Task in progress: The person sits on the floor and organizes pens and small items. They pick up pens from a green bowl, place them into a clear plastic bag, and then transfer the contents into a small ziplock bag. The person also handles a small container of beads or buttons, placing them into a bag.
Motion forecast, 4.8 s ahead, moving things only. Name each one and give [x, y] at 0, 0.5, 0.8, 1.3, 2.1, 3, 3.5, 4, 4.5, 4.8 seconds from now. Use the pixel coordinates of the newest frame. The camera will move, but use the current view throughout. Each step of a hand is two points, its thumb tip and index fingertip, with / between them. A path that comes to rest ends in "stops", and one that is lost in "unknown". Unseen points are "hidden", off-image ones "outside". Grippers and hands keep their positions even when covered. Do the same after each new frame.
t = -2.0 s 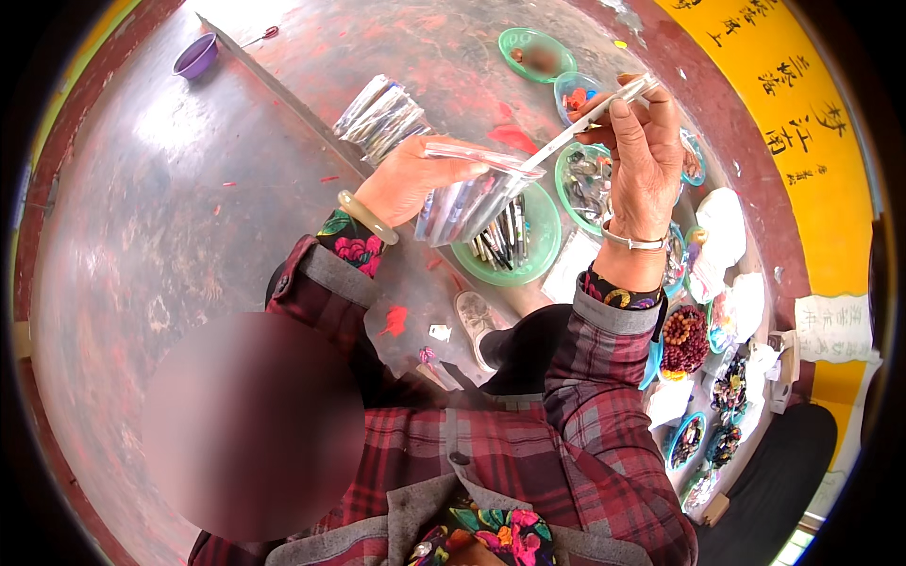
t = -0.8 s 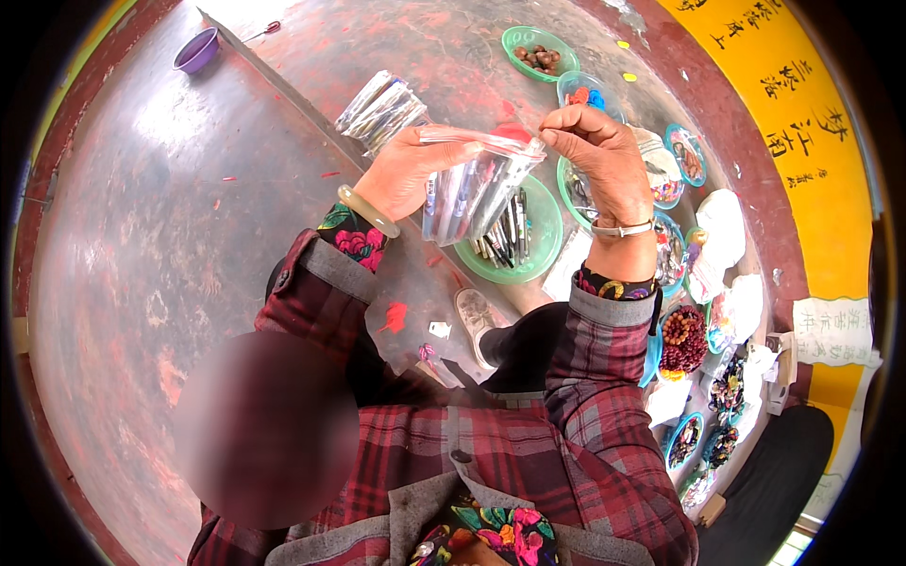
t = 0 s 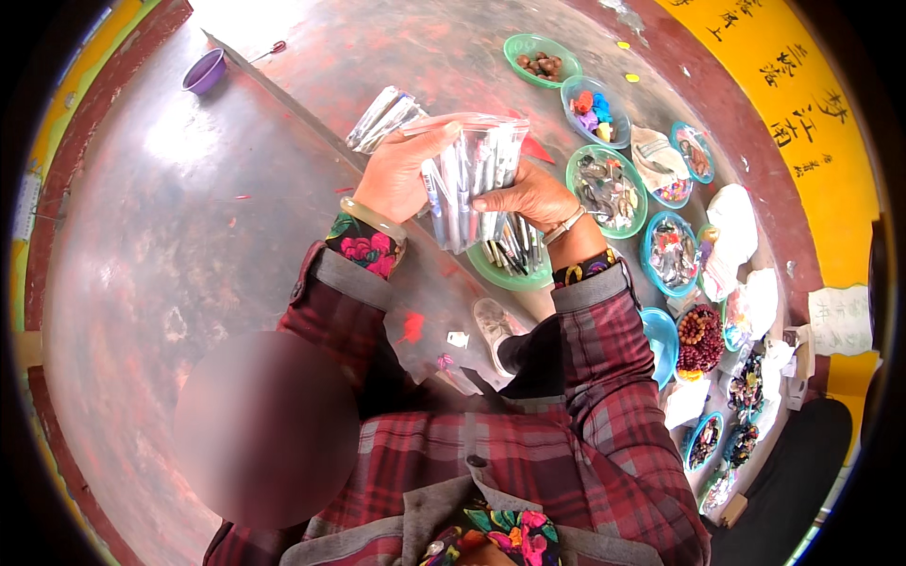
clear ziplock bag of pens: [471, 180] [491, 144] [487, 147] [484, 151] [476, 161] [444, 138] [440, 143] [448, 142] [453, 151] [459, 158]
pen with orange grip: hidden hidden hidden hidden hidden hidden hidden [548, 168] [610, 119] [609, 105]
left hand: [448, 126]/[477, 117] [471, 151]/[483, 133] [471, 150]/[480, 138] [469, 155]/[478, 140] [470, 151]/[482, 137] [429, 123]/[442, 109] [424, 128]/[441, 113] [433, 125]/[449, 113] [438, 136]/[453, 123] [447, 143]/[460, 131]
right hand: [478, 205]/[461, 172] [502, 158]/[494, 137] [500, 160]/[493, 139] [500, 160]/[493, 142] [497, 170]/[485, 152] [504, 207]/[508, 206] [507, 220]/[507, 221] [544, 167]/[547, 160] [596, 117]/[579, 109] [600, 105]/[584, 89]

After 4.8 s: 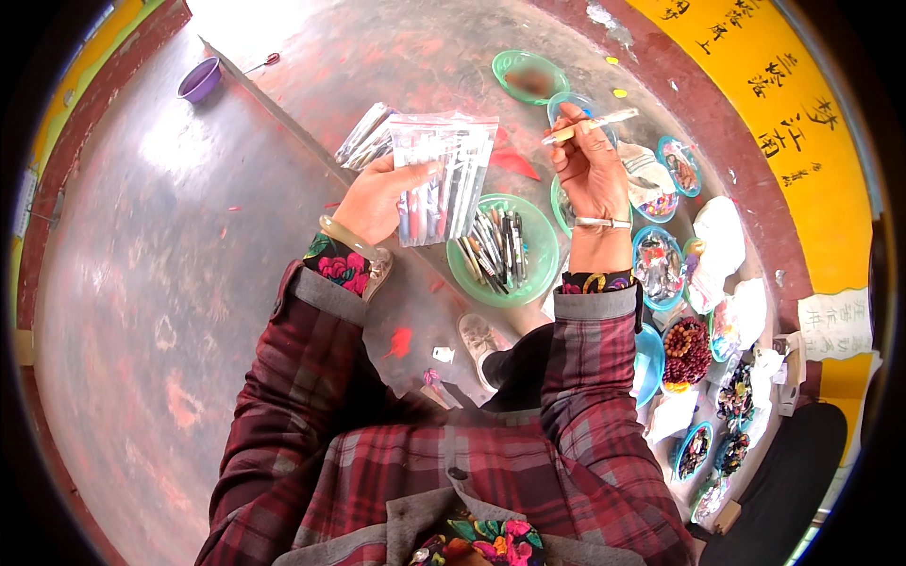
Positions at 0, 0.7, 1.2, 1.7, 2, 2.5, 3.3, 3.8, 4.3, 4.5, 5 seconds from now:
clear ziplock bag of pens: [442, 178] [479, 215] [486, 226] [486, 224] [487, 224] [486, 224] [468, 210] [466, 208] [465, 211] [465, 212] [466, 190]
pen with orange grip: [590, 125] [580, 125] [549, 136] [560, 137] [527, 144] [509, 156] [455, 209] [449, 211] [447, 215] [447, 216] [438, 200]
left hand: [430, 164]/[444, 152] [474, 208]/[490, 194] [484, 215]/[499, 198] [482, 215]/[498, 198] [485, 211]/[498, 201] [476, 193]/[496, 191] [459, 166]/[481, 173] [454, 167]/[478, 170] [456, 167]/[478, 169] [456, 168]/[476, 169] [437, 156]/[462, 150]
right hand: [581, 124]/[566, 109] [590, 117]/[577, 107] [551, 129]/[592, 92] [566, 130]/[602, 94] [532, 136]/[558, 96] [515, 143]/[539, 99] [489, 145]/[482, 131] [486, 151]/[474, 140] [482, 154]/[472, 144] [481, 157]/[472, 146] [513, 152]/[501, 136]

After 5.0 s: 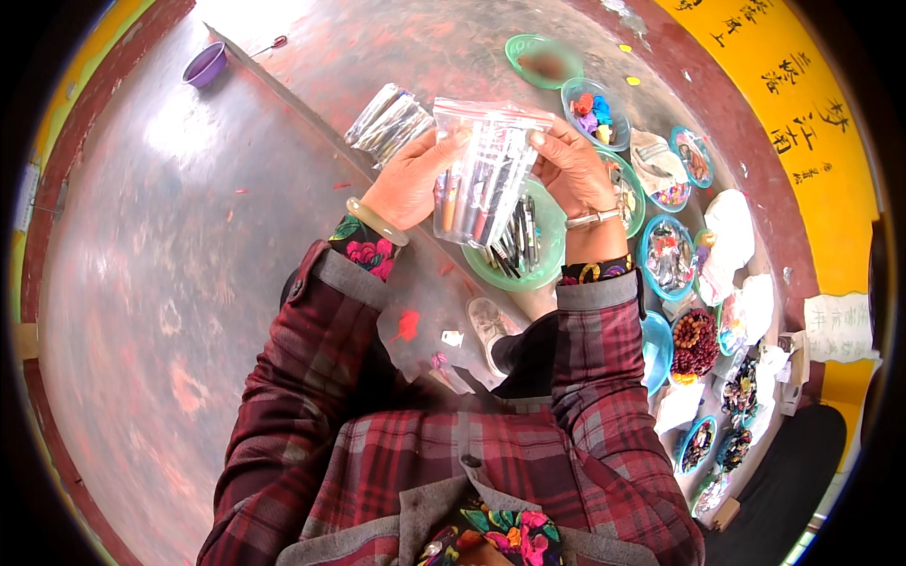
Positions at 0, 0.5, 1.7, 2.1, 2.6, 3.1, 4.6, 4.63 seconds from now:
clear ziplock bag of pens: [484, 170] [465, 162] [450, 151] [455, 151] [461, 165] [454, 161] [487, 204] [487, 203]
white pen: hidden hidden hidden hidden [516, 102] [452, 149] [545, 144] [543, 144]
left hand: [455, 134]/[480, 129] [455, 137]/[467, 120] [441, 127]/[452, 111] [447, 125]/[457, 112] [461, 134]/[471, 123] [449, 131]/[455, 120] [497, 189]/[508, 178] [497, 188]/[509, 178]
right hand: [533, 133]/[520, 116] [539, 116]/[523, 118] [496, 213]/[497, 209] [510, 182]/[514, 181] [568, 129]/[572, 126] [481, 167]/[484, 150] [571, 121]/[591, 97] [570, 122]/[590, 97]

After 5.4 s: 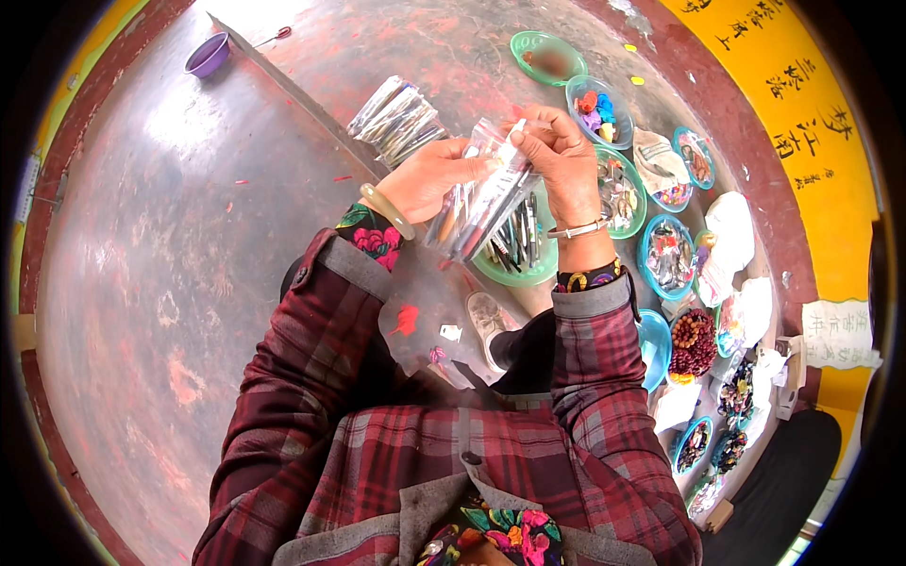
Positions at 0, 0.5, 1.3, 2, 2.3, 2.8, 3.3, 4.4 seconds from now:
clear ziplock bag of pens: [483, 191] [478, 177] [453, 151] [461, 158] [470, 168] [457, 163] [473, 173] [481, 191]
cream white pen: hidden hidden hidden [571, 145] [497, 117] [466, 128] [587, 126] [553, 139]
left hand: [487, 160]/[503, 154] [475, 141]/[492, 137] [446, 119]/[462, 110] [458, 123]/[472, 119] [464, 132]/[476, 127] [463, 133]/[472, 127] [484, 165]/[487, 147] [492, 172]/[502, 168]
right hand: [517, 135]/[518, 118] [533, 120]/[520, 107] [475, 213]/[480, 213] [604, 127]/[600, 118] [555, 132]/[561, 128] [492, 161]/[489, 139] [603, 116]/[595, 101] [570, 123]/[595, 87]

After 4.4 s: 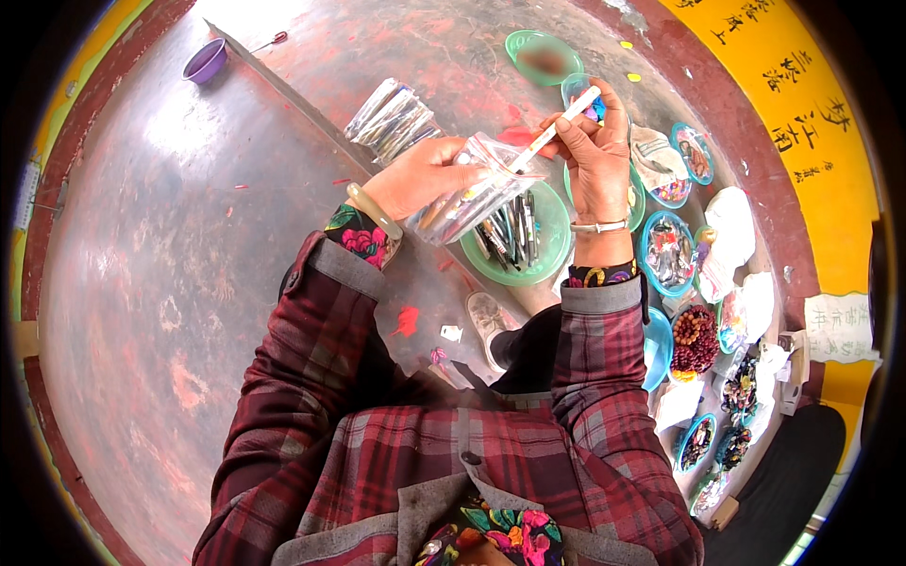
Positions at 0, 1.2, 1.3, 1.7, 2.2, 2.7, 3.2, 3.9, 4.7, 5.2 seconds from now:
clear ziplock bag of pens: [474, 190] [466, 179] [466, 177] [464, 174] [457, 176] [467, 152] [487, 139] [467, 135] [447, 127] [439, 121]
cream white pen: [545, 136] [504, 153] [496, 157] hidden hidden hidden hidden hidden hidden hidden
left hand: [484, 171]/[495, 166] [476, 156]/[484, 155] [474, 154]/[483, 153] [470, 142]/[485, 141] [464, 143]/[480, 135] [434, 117]/[456, 102] [466, 159]/[479, 114] [455, 144]/[465, 123] [441, 133]/[449, 109] [432, 127]/[441, 104]
right hand: [561, 120]/[586, 83] [524, 125]/[540, 109] [520, 126]/[531, 115] [513, 129]/[515, 122] [489, 145]/[501, 122] [473, 183]/[461, 158] [488, 172]/[485, 133] [491, 178]/[478, 158] [460, 209]/[472, 209] [544, 139]/[539, 141]

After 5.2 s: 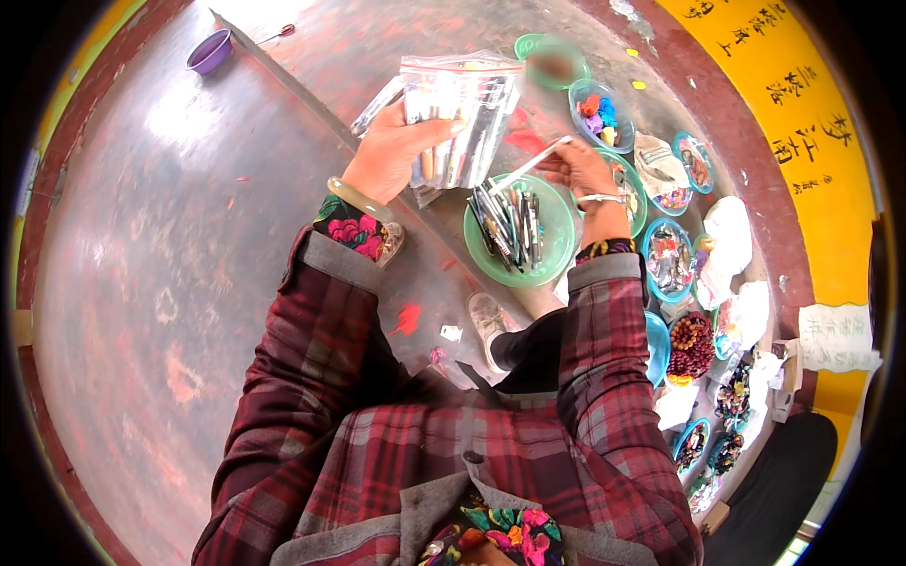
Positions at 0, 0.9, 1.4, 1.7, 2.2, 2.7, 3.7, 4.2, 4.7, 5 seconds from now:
clear ziplock bag of pens: [457, 120] [480, 142] [514, 181] [514, 183] [511, 189] [512, 191] [510, 183] [502, 174] [485, 145] [464, 130]
slim white pen: [531, 164] [633, 112] [643, 113] [613, 119] [602, 124] [595, 128] [532, 159] [509, 176] hidden hidden
left hand: [450, 126]/[460, 103] [470, 147]/[482, 123] [503, 185]/[515, 166] [504, 190]/[515, 172] [511, 195]/[519, 177] [511, 189]/[520, 179] [506, 177]/[520, 165] [502, 169]/[517, 154] [477, 136]/[489, 125] [457, 116]/[468, 100]
right hand: [554, 144]/[549, 146] [613, 117]/[608, 109] [654, 113]/[648, 96] [617, 116]/[670, 89] [606, 119]/[649, 83] [607, 120]/[639, 82] [558, 131]/[566, 101] [548, 126]/[546, 118] [572, 113]/[564, 104] [503, 183]/[502, 180]

